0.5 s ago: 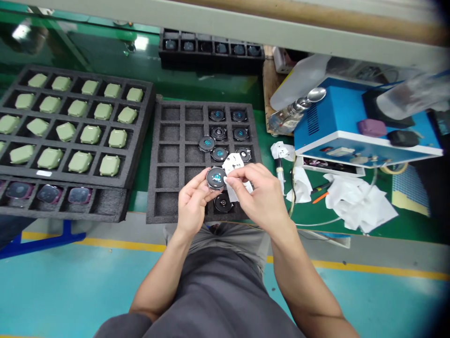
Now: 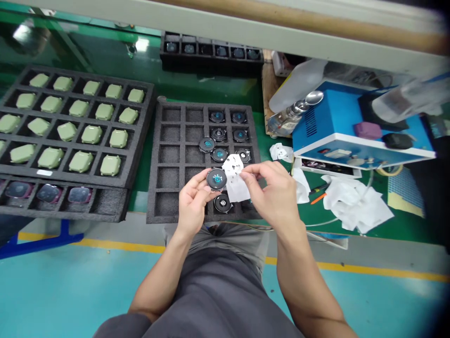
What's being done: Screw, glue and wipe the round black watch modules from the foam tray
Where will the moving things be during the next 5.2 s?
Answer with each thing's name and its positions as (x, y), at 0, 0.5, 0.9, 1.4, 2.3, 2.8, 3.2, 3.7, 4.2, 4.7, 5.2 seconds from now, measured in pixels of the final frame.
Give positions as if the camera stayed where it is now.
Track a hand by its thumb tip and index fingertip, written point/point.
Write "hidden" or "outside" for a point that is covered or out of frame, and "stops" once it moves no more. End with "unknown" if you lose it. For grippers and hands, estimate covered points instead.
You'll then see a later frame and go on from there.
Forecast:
small white wipe: (243, 175) (290, 185) (306, 187) (281, 195) (217, 180) (219, 180) (274, 189) (276, 195) (276, 195) (276, 195) hidden
white glue syringe with black tip: (282, 173) (282, 173) (282, 173) (282, 173) (282, 173) (282, 173) (282, 173) (286, 169) (331, 141) (362, 138) (302, 160)
left hand: (213, 185)/(211, 172) (215, 185)/(206, 168) (218, 183)/(204, 173) (222, 181)/(207, 173) (222, 187)/(215, 174) (219, 186)/(211, 173) (219, 180)/(209, 168) (221, 176)/(209, 164) (221, 178)/(209, 166) (222, 187)/(212, 167) (227, 193)/(219, 170)
right hand: (244, 174)/(243, 179) (291, 181)/(290, 183) (311, 183)/(307, 185) (285, 192)/(281, 196) (228, 179)/(224, 185) (226, 178)/(223, 184) (281, 183)/(275, 186) (288, 177)/(286, 174) (324, 133)/(310, 134) (426, 133)/(382, 130) (430, 130)/(315, 178)

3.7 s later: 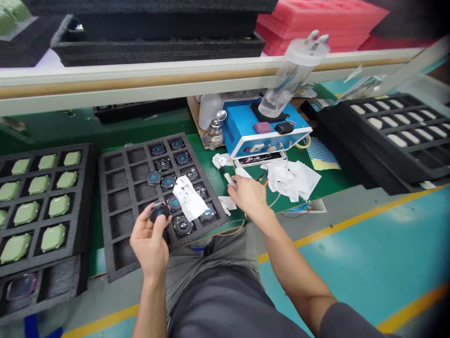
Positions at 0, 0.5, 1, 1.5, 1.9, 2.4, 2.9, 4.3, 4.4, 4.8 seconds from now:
round black watch module: (160, 213) (162, 213) (165, 213) (170, 215) stops
white glue syringe with black tip: (229, 178) (240, 152) (238, 153) (194, 187) (187, 188) (187, 188) (187, 188) (192, 187) stops
left hand: (163, 213)/(154, 205) (165, 214)/(156, 205) (171, 220)/(161, 205) (175, 225)/(166, 205) stops
right hand: (232, 185)/(232, 182) (231, 149)/(228, 150) (261, 144)/(247, 145) (234, 156)/(212, 196) (209, 162)/(211, 194) (207, 163)/(211, 193) (205, 163)/(211, 193) (210, 162)/(216, 189) stops

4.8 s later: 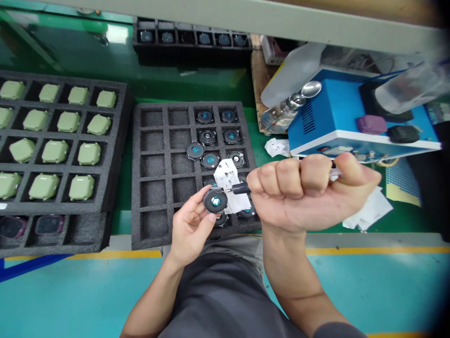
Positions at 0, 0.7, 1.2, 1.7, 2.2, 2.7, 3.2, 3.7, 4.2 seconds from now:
round black watch module: (215, 201) (215, 200) (215, 200) (206, 195) stops
white glue syringe with black tip: (285, 181) (286, 179) (300, 171) (242, 111) (228, 112) stops
right hand: (368, 151)/(316, 192) (376, 150)/(316, 188) outside/(320, 181) (295, 41)/(255, 116) (251, 57)/(237, 114) (249, 54)/(237, 113) (251, 54)/(237, 111) (256, 53)/(237, 112) (246, 54)/(238, 111)

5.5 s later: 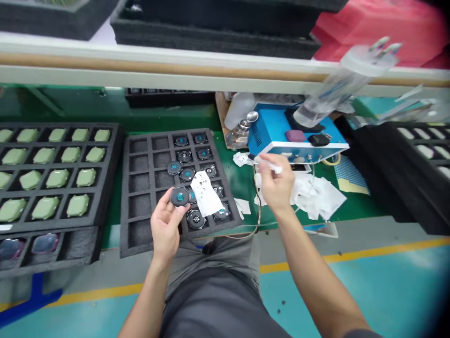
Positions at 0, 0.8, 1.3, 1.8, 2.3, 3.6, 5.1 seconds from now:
round black watch module: (179, 197) (175, 200) (176, 203) (177, 205) (144, 176) hidden (150, 170)
round black watch module: (174, 167) (174, 167) (174, 167) (174, 167) (174, 167) (172, 159) (182, 210)
white glue syringe with black tip: (268, 165) (252, 181) stops
left hand: (186, 204)/(175, 189) (182, 202)/(172, 191) (183, 203)/(174, 192) (184, 204)/(174, 197) (152, 177)/(146, 171) (174, 168)/(171, 154) (185, 210)/(180, 206)
right hand: (264, 162)/(258, 156) (275, 192)/(271, 185) (273, 196)/(268, 192) (268, 199)/(265, 195) (269, 203)/(267, 198) (270, 203)/(266, 199) (212, 172)/(211, 177)

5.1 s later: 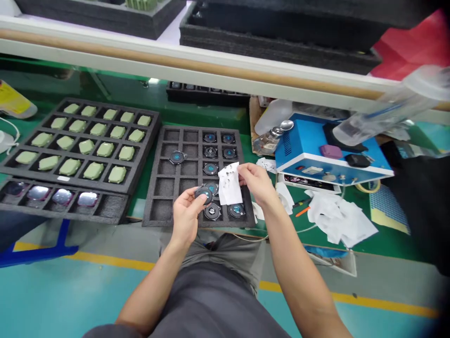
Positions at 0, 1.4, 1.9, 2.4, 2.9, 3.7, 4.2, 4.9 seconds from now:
round black watch module: (204, 194) (222, 193) (231, 193) (234, 196) (230, 200) (232, 194) (241, 192) (242, 195)
stained white cloth: (230, 184) (239, 188) (249, 187) (247, 187) (244, 194) (247, 195) (249, 195) (270, 183)
left hand: (208, 194)/(202, 191) (224, 194)/(217, 192) (234, 196)/(225, 192) (239, 201)/(229, 197) (238, 203)/(230, 200) (234, 196)/(228, 190) (242, 195)/(232, 189) (243, 197)/(234, 190)
right hand: (237, 167)/(233, 173) (249, 182)/(246, 185) (251, 189)/(251, 190) (246, 200)/(246, 200) (238, 204)/(239, 208) (257, 187)/(252, 191) (257, 197)/(251, 192) (266, 192)/(260, 194)

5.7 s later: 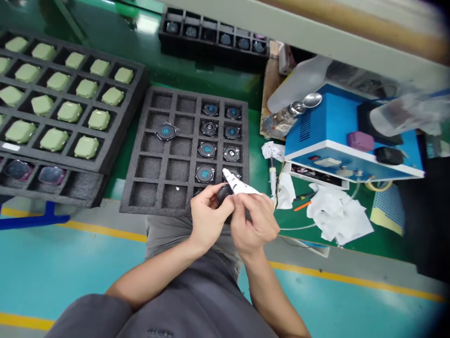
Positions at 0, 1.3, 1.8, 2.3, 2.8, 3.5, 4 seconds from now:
round black watch module: (224, 192) (229, 203) (222, 191) (227, 192) (224, 194) stops
stained white cloth: (239, 185) (230, 183) (259, 185) (246, 187) (241, 186) (258, 177) (253, 175)
left hand: (235, 197)/(233, 186) (235, 210)/(240, 207) (229, 193)/(223, 185) (233, 195)/(229, 185) (231, 197)/(231, 187) (230, 198)/(224, 191) (228, 194)/(223, 184)
right hand: (236, 198)/(234, 198) (243, 190)/(241, 188) (279, 188)/(277, 187) (253, 195)/(254, 191) (248, 195)/(247, 192) (278, 175)/(275, 177) (271, 177)/(267, 174)

